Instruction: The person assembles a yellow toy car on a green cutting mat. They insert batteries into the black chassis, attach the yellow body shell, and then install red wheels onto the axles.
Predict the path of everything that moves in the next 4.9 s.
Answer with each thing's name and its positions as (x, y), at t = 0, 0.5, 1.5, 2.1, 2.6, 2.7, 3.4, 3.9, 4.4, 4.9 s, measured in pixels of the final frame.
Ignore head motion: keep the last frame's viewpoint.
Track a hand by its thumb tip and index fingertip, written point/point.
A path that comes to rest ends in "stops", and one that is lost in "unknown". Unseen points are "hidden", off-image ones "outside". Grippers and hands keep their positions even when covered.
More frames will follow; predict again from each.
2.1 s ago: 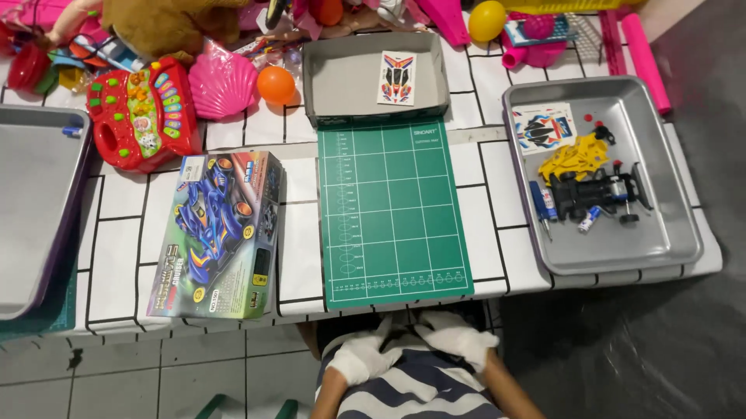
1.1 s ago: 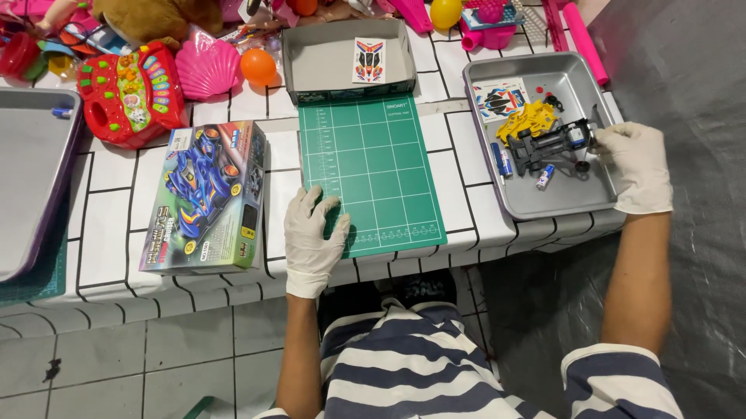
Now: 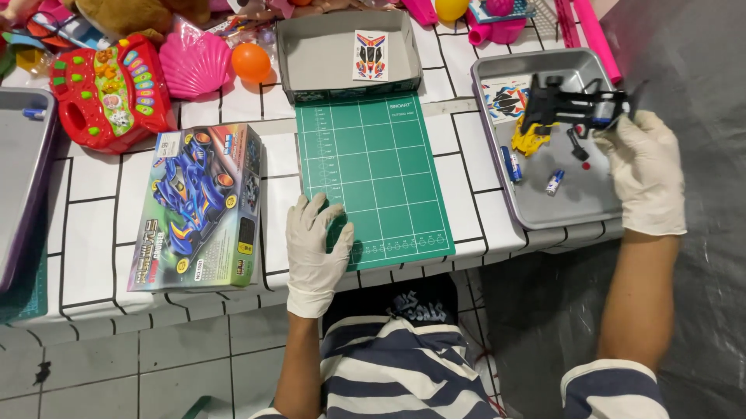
black toy car chassis: (576, 106) (370, 202) (375, 196) (374, 197) (379, 200) (379, 199) (374, 199) stops
left hand: (350, 225)/(341, 210) (371, 210)/(347, 189) (391, 209)/(361, 178) (391, 207)/(355, 167) (399, 229)/(359, 186) (397, 228)/(358, 185) (385, 230)/(354, 182) (383, 228)/(354, 179) stops
right hand: (609, 120)/(613, 115) (397, 178)/(406, 168) (405, 204)/(410, 192) (414, 201)/(423, 175) (571, 112)/(572, 100) (567, 109)/(567, 96) (572, 112)/(569, 97) (552, 110)/(554, 92) (554, 102)/(546, 94) (557, 110)/(551, 98)

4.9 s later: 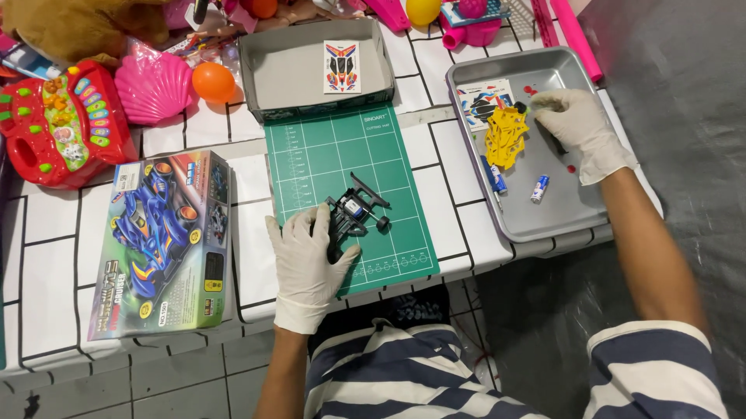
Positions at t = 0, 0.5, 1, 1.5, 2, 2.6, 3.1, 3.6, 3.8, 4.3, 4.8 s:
black toy car chassis: (346, 216) (344, 211) (337, 221) (333, 225) (329, 226) (340, 221) (340, 223) (343, 223) (344, 223) (345, 224) (350, 220)
small green gear: hidden hidden (395, 169) (343, 200) (330, 202) (344, 200) (346, 200) (349, 198) (349, 198) (349, 199) hidden
left hand: (360, 249)/(325, 204) (406, 236)/(333, 200) (369, 245)/(334, 205) (364, 237)/(352, 230) (372, 251)/(349, 231) (344, 201)/(334, 195) (347, 195)/(340, 192) (346, 201)/(345, 197) (350, 202)/(348, 197) (346, 212)/(345, 199) (355, 251)/(346, 199)
right hand: (536, 115)/(530, 102) (533, 109)/(533, 103) (399, 171)/(392, 158) (345, 199)/(335, 190) (348, 202)/(330, 191) (380, 235)/(371, 223) (367, 240)/(365, 229) (363, 236)/(363, 225) (363, 235)/(363, 225) (364, 236)/(373, 221) (368, 236)/(379, 229)

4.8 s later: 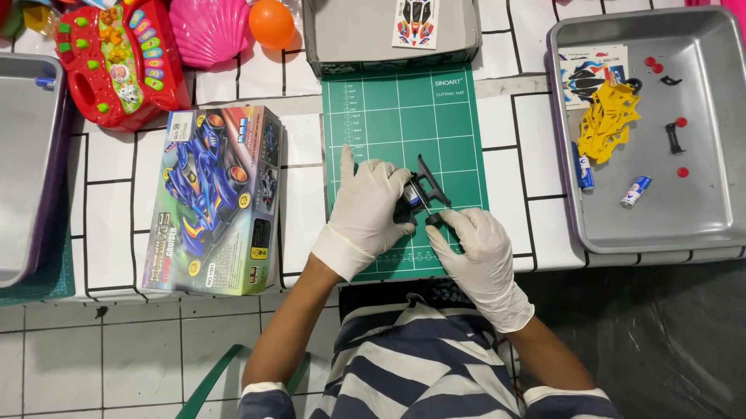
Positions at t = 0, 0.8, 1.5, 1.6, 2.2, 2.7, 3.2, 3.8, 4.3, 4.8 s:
small green gear: hidden hidden hidden hidden (414, 174) (419, 192) (440, 182) (447, 196) (441, 196) (440, 198)
left hand: (409, 235)/(407, 177) (410, 236)/(406, 173) (410, 238)/(411, 176) (410, 237)/(411, 175) (431, 222)/(395, 172) (412, 229)/(413, 183) (425, 230)/(402, 214) (436, 224)/(418, 194) (448, 224)/(387, 195) (429, 231)/(408, 207)
right hand: (428, 224)/(442, 218) (426, 219)/(441, 213) (418, 217)/(433, 216) (417, 217)/(433, 215) (437, 211)/(445, 180) (422, 231)/(439, 164) (437, 218)/(460, 170) (437, 237)/(471, 186) (456, 240)/(483, 174) (662, 77)/(662, 104)

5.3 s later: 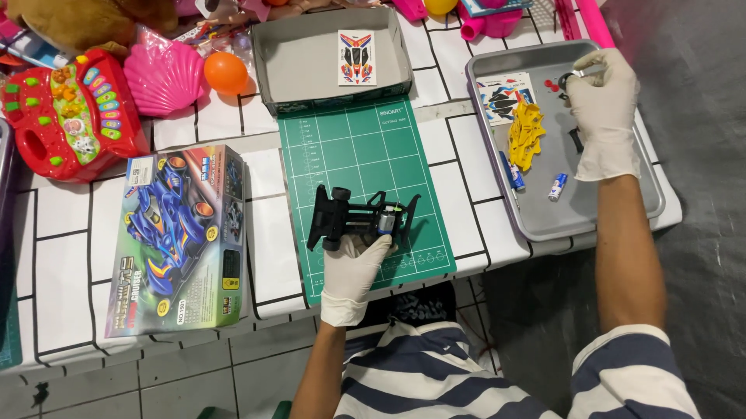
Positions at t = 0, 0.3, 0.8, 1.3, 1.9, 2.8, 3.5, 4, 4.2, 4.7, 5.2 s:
black toy car chassis: (364, 219) (360, 219) (352, 219) (351, 223) (354, 220) (353, 219) (344, 215) (344, 219) (344, 219) (344, 218) (374, 207)
small green gear: (394, 209) (391, 209) (387, 209) (387, 212) (389, 210) (389, 211) (379, 202) (380, 206) (380, 206) (380, 203) (398, 188)
black toy wheel: (567, 80) (472, 141) (391, 188) (390, 192) (389, 190) (390, 192) (380, 187) (378, 193) (378, 193) (384, 189) (389, 184)
left hand: (389, 239)/(362, 213) (398, 238)/(366, 216) (386, 241)/(347, 222) (381, 246)/(336, 229) (384, 242)/(346, 221) (375, 236)/(336, 215) (373, 229)/(332, 214) (374, 229)/(343, 212) (376, 227)/(348, 214) (372, 231)/(350, 212) (345, 246)/(316, 221)
right hand: (575, 86)/(573, 72) (477, 141)/(470, 130) (389, 194)/(387, 176) (388, 198)/(387, 180) (388, 191)/(384, 178) (390, 193)/(386, 182) (370, 250)/(371, 178) (364, 241)/(363, 179) (363, 242)/(362, 181) (362, 240)/(365, 185) (400, 231)/(384, 175)

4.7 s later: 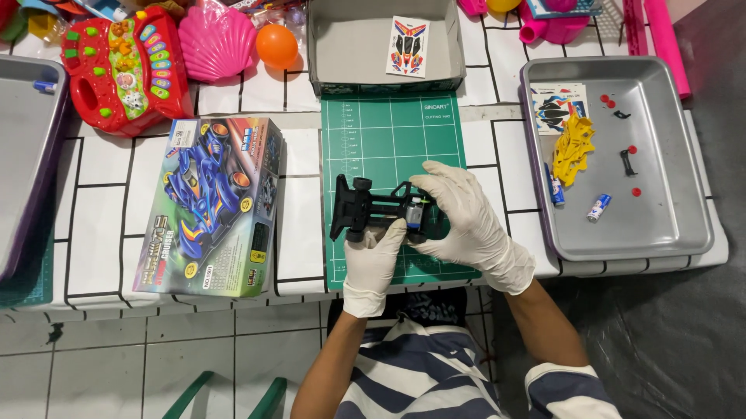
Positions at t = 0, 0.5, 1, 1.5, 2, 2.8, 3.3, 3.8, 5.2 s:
black toy car chassis: (384, 211) (414, 204) stops
yellow car body shell: (572, 148) (572, 148) (572, 148) (572, 148) (572, 148) (579, 128) (391, 223) (373, 222) (365, 274)
small green gear: (421, 200) (441, 187) (438, 187) (441, 187) (440, 190) (433, 190) stops
small yellow spoiler piece: hidden hidden hidden hidden (628, 148) (525, 189) (445, 221) (438, 220) (428, 266)
left hand: (407, 228)/(387, 205) (382, 239)/(357, 210) (401, 234)/(374, 172) (403, 235)/(375, 173) (401, 237)/(373, 175) (409, 240)/(384, 201) (397, 225)/(391, 210) (386, 232)/(361, 209) (397, 274)/(366, 253)
right hand: (399, 235)/(412, 180) (437, 232)/(429, 172) (478, 200)/(484, 150) (559, 156)/(569, 138) (612, 160)/(607, 150) (607, 166)/(619, 171) (453, 232)/(449, 218) (432, 227)/(433, 209) (420, 271)/(428, 258)

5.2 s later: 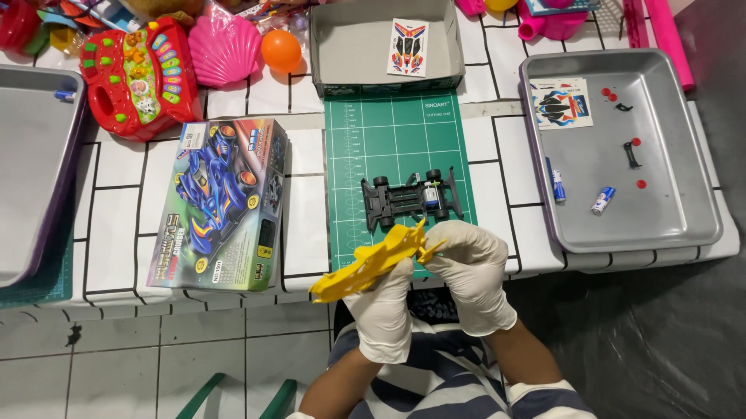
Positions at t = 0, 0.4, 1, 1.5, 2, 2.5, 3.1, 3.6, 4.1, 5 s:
yellow car body shell: (369, 265) (373, 294) (397, 324) (375, 337) (399, 339) (407, 346) (389, 341) (385, 324) (380, 267) (597, 170)
small yellow spoiler piece: (429, 251) (449, 267) (449, 274) (448, 292) (462, 307) (468, 326) (454, 330) (449, 309) (427, 265) (637, 181)
left hand: (401, 263)/(370, 245) (424, 278)/(411, 279) (414, 296)/(419, 299) (425, 313)/(403, 303) (403, 360)/(382, 296) (376, 381)/(388, 357) (379, 353)/(395, 329) (382, 338)/(383, 321) (365, 267)/(367, 238) (393, 241)/(360, 175)
right hand: (422, 257)/(430, 244) (427, 266)/(440, 262) (409, 290)/(438, 284) (424, 303)/(434, 271) (441, 326)/(428, 292) (443, 342)/(431, 302) (431, 331)/(428, 319) (431, 325)/(423, 301) (421, 279)/(424, 236) (617, 194)/(643, 167)

